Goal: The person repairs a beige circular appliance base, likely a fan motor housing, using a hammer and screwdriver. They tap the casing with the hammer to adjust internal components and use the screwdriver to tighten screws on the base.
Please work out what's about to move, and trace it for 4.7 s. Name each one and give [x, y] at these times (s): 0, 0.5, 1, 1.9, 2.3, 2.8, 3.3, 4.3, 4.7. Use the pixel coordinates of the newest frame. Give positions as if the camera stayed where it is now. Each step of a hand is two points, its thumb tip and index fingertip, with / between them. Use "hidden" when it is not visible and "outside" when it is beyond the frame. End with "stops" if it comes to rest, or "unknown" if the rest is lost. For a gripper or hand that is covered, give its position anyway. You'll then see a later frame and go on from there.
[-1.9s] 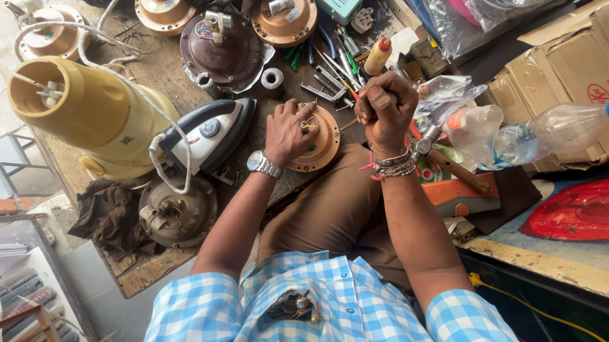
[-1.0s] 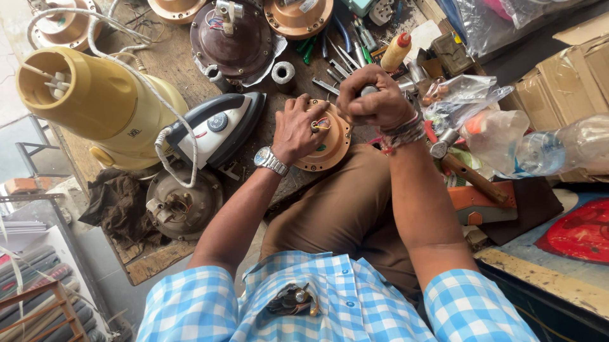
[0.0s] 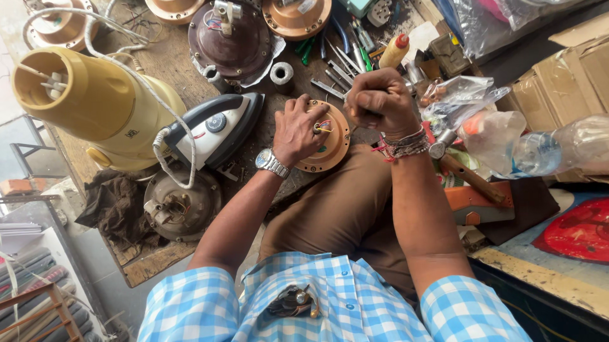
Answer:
beige circular fan motor housing: [320, 138] [320, 138] [320, 138] [320, 138] [337, 161] [335, 160] [323, 149] [321, 137] [318, 136]
screwdriver with black and orange handle: [361, 121] [363, 123] [376, 132] [347, 126] hidden hidden hidden [347, 119] [347, 119]
left hand: [327, 127]/[327, 107] [327, 130]/[324, 103] [326, 132]/[323, 114] [340, 104]/[343, 107] [285, 61]/[302, 110] [263, 52]/[289, 106] [279, 30]/[293, 86] [248, 72]/[274, 99] [284, 81]/[290, 95]
right hand: [364, 97]/[358, 110] [384, 82]/[377, 98] [392, 96]/[395, 104] [368, 143]/[367, 133] [366, 161]/[347, 133] [337, 168]/[333, 140] [331, 181]/[304, 210] [347, 150]/[333, 123] [328, 153]/[342, 122]

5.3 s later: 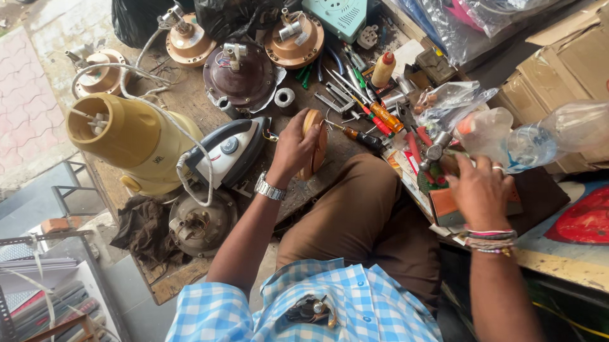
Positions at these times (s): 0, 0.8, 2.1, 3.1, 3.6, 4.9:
beige circular fan motor housing: [312, 143] [309, 143] [300, 142] [298, 141] [296, 146] [310, 158]
hammer with wooden handle: [451, 168] [355, 164] [345, 159] [348, 163] [341, 163] [420, 164]
left hand: [319, 130]/[307, 112] [312, 120]/[301, 108] [300, 118]/[290, 103] [297, 117]/[291, 105] [296, 119]/[290, 108] [343, 168]/[346, 138]
right hand: [447, 179]/[457, 153] [356, 160]/[350, 169] [346, 159]/[336, 162] [341, 160]/[336, 168] [340, 159]/[331, 166] [410, 177]/[426, 154]

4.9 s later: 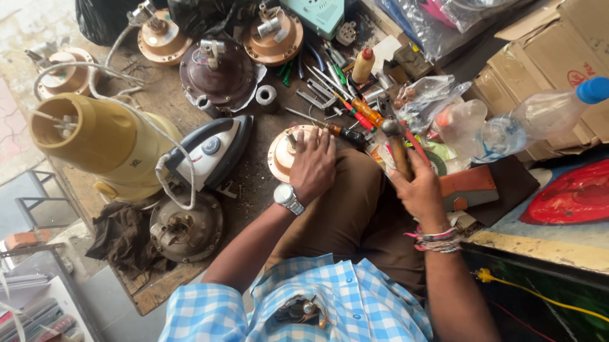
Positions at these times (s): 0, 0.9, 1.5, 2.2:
beige circular fan motor housing: [294, 154] [292, 137] stops
hammer with wooden handle: [401, 155] [424, 141] stops
left hand: [327, 162]/[329, 133] [293, 134]/[293, 116] [305, 143]/[282, 121] [294, 134]/[293, 125]
right hand: [392, 168]/[406, 145] [305, 163]/[311, 119] stops

